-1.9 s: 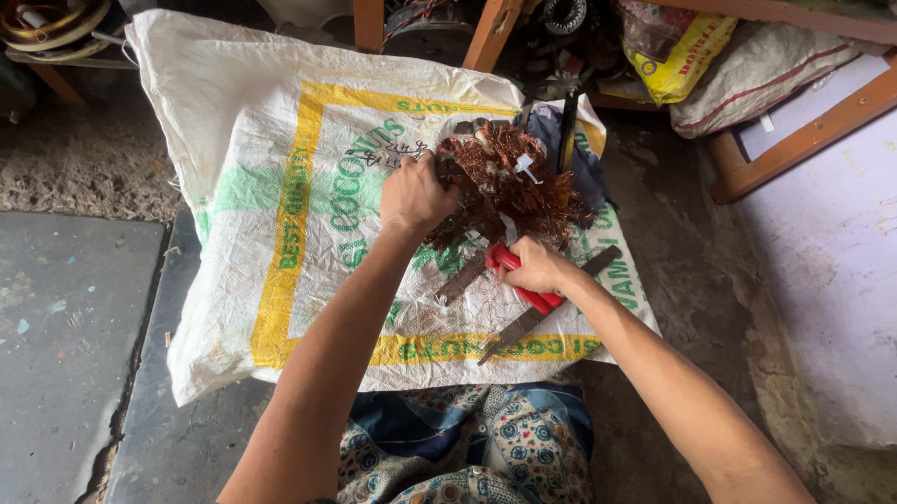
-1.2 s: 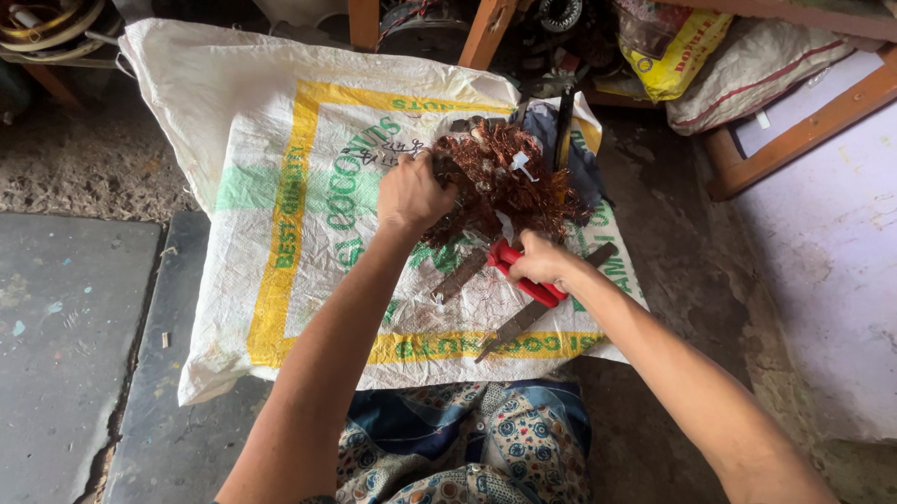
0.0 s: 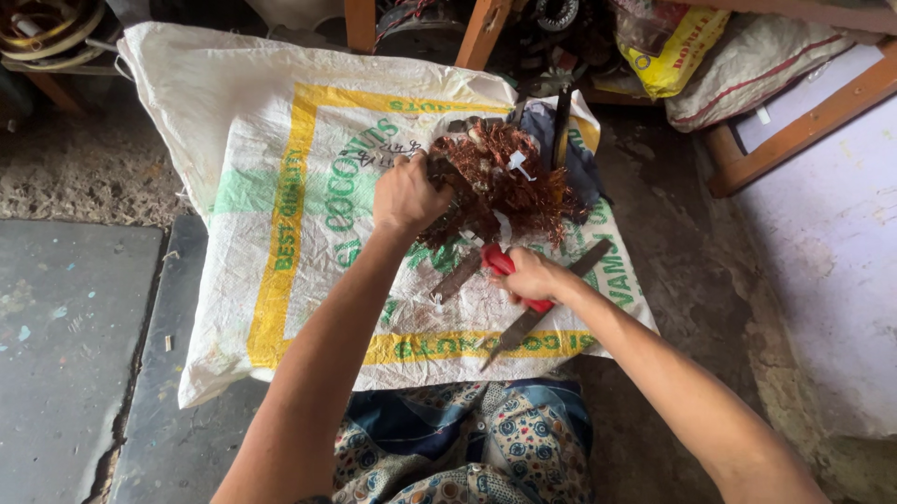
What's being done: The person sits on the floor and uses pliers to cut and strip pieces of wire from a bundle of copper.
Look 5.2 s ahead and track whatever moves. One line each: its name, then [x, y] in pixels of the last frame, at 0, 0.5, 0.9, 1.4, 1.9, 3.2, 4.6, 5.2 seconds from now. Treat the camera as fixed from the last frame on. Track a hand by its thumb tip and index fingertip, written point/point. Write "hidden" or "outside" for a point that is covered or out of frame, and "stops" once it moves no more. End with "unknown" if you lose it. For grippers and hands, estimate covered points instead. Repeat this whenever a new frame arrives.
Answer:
red-handled cutting pliers: [499, 262] [498, 263] [493, 265] [481, 268] [508, 262] [502, 225] [499, 256] [499, 257]
left hand: [449, 185]/[425, 162] [447, 185]/[428, 160] [457, 198]/[427, 174] [451, 187]/[420, 162] [449, 188]/[424, 167] [453, 184]/[426, 164] [442, 181]/[417, 171] [443, 190]/[409, 170]
right hand: [504, 285]/[506, 285] [476, 292]/[506, 290] [489, 295]/[506, 296] [497, 308]/[499, 288] [518, 292]/[507, 284] [476, 222]/[491, 219] [528, 287]/[513, 278] [504, 283]/[496, 278]

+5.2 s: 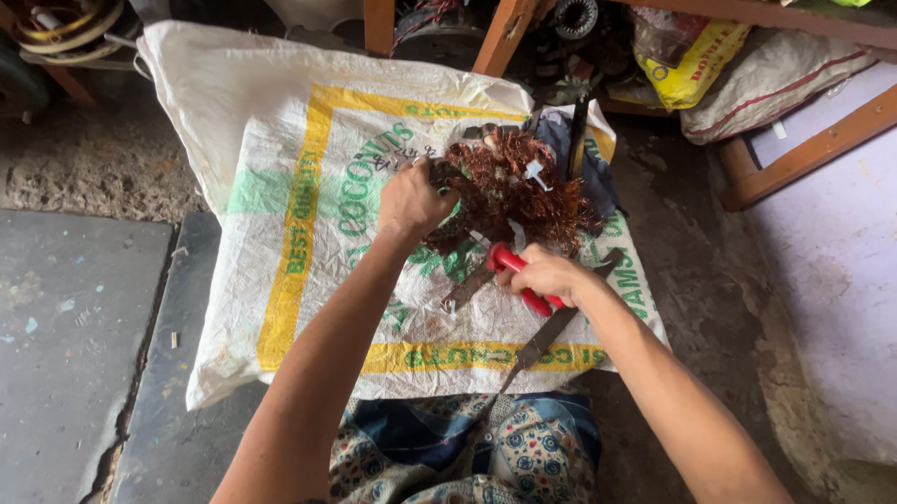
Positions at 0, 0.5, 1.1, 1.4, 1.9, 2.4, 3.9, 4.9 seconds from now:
red-handled cutting pliers: [509, 262] [507, 271] [509, 279] [497, 278] [531, 267] [520, 270] [517, 270] [532, 263]
left hand: [455, 192]/[420, 171] [453, 192]/[439, 183] [431, 197]/[439, 172] [439, 194]/[435, 181] [440, 191]/[433, 180] [428, 194]/[428, 189] [430, 197]/[430, 187] [435, 206]/[427, 184]
right hand: [514, 288]/[505, 283] [522, 299]/[513, 297] [529, 306]/[511, 304] [528, 317]/[519, 311] [547, 302]/[523, 287] [535, 299]/[516, 290] [508, 297]/[515, 297] [550, 292]/[538, 293]

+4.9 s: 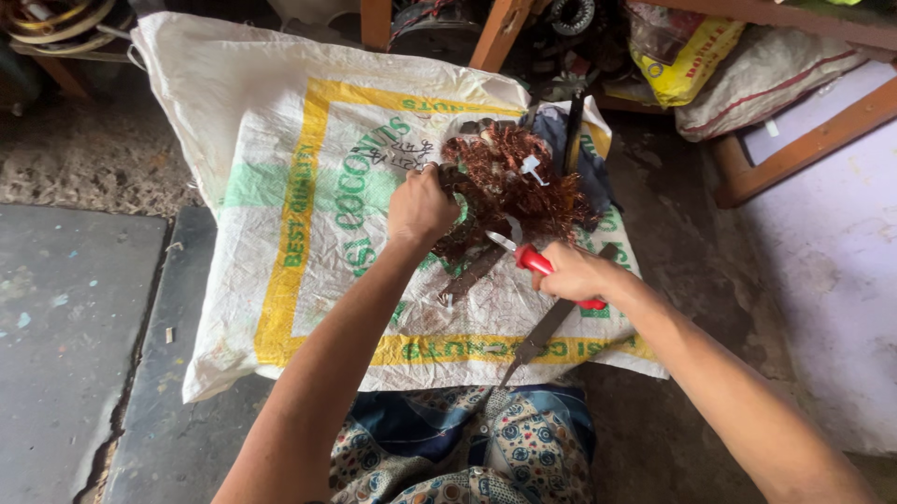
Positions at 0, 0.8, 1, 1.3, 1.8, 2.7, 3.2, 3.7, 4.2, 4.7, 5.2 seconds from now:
red-handled cutting pliers: [531, 259] [517, 249] [519, 248] [516, 251] [510, 266] [514, 260] [506, 263] [503, 265] [503, 266] [513, 260] [485, 281]
right hand: [550, 288]/[537, 289] [531, 274]/[529, 267] [533, 273]/[534, 269] [521, 271]/[527, 271] [523, 283]/[527, 287] [530, 292]/[512, 284] [515, 284]/[521, 271] [481, 297]/[519, 293] [483, 296]/[513, 294] [523, 278]/[507, 269] [513, 308]/[505, 294]

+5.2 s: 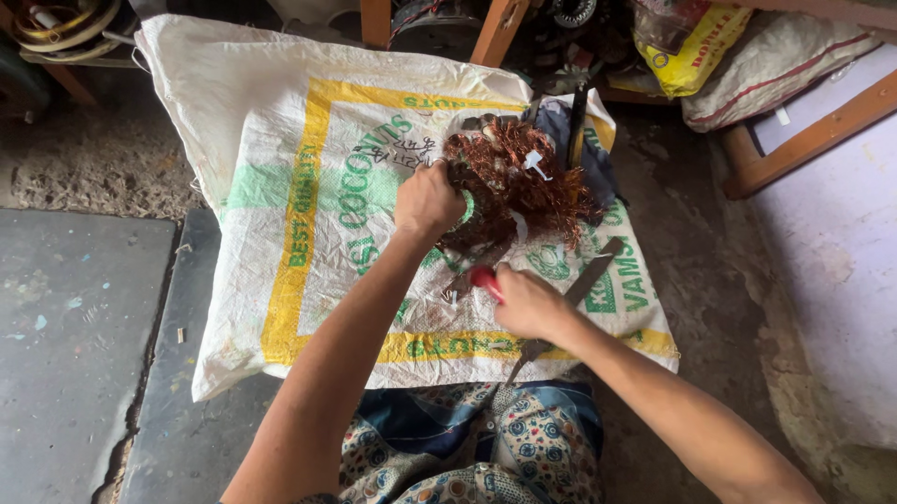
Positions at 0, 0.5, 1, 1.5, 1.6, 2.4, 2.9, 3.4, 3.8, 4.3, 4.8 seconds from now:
red-handled cutting pliers: [486, 280] [512, 260] [555, 207] [526, 263] [524, 264] [520, 249] [506, 254] [510, 260] stops
left hand: [444, 194]/[439, 178] [436, 194]/[439, 184] [434, 192]/[435, 179] [436, 187]/[440, 179] [438, 186]/[442, 178] [445, 197]/[443, 158] [440, 189]/[441, 180] stops
right hand: [514, 307]/[507, 293] [544, 287]/[535, 252] [572, 238]/[580, 194] [539, 293]/[529, 291] [542, 296]/[535, 294] [529, 273]/[536, 264] [516, 278]/[522, 267] [504, 278]/[499, 276] [499, 278]/[519, 281] [495, 277]/[505, 282] [487, 296]/[513, 285]

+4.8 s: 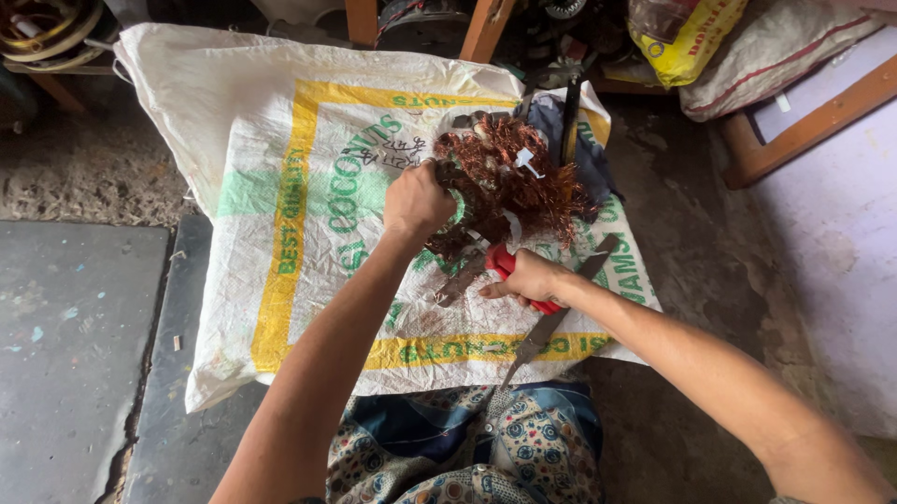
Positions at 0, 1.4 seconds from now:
right hand: [482, 297]/[509, 286] [534, 291]/[532, 281]

